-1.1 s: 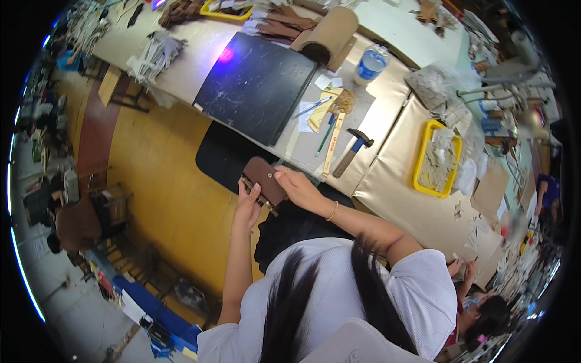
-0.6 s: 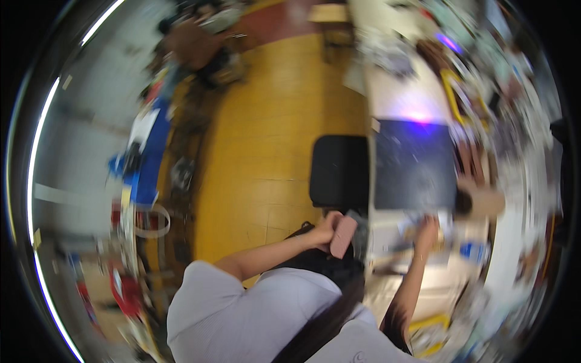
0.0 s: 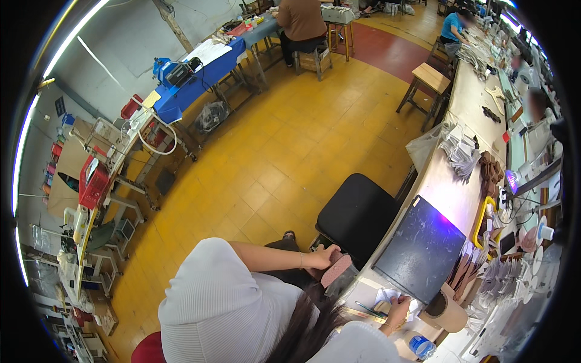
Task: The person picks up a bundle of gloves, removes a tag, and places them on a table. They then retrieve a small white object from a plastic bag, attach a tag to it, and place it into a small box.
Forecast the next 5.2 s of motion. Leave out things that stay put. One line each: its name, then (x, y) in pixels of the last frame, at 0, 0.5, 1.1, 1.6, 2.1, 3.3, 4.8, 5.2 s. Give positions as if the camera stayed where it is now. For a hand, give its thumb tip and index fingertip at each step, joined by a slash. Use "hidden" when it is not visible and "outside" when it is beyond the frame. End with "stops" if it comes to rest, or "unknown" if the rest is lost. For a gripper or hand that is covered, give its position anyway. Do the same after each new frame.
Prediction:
pinkish-brown leather wallet: (335, 270) (334, 267) (339, 252) (325, 227) (305, 195) (318, 213) (307, 222) (298, 219)
small white paper slip: (389, 298) (402, 296) (310, 263) (293, 231) (279, 200) (317, 201) hidden hidden
left hand: (334, 270)/(338, 249) (332, 266)/(334, 246) (328, 253)/(330, 234) (316, 230)/(314, 211) (305, 198)/(303, 190) (314, 217)/(321, 192) (302, 214)/(312, 202) (300, 204)/(312, 193)
right hand: (394, 299)/(399, 299) (405, 307)/(411, 303) (317, 268)/(319, 268) (310, 236)/(311, 232) (296, 212)/(294, 207) (327, 214)/(340, 206) (337, 228)/(344, 224) (297, 220)/(309, 218)

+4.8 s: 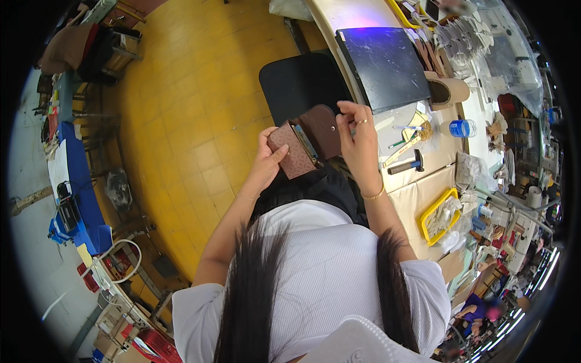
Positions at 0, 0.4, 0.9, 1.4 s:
pinkish-brown leather wallet: (300, 145) (288, 153) (285, 169) (310, 143)
left hand: (287, 146)/(277, 128) (278, 141)/(270, 122) (258, 145)/(257, 134) (245, 182)/(227, 172)
right hand: (335, 120)/(336, 111) (296, 155)/(294, 141) (284, 165)/(283, 153) (314, 156)/(328, 157)

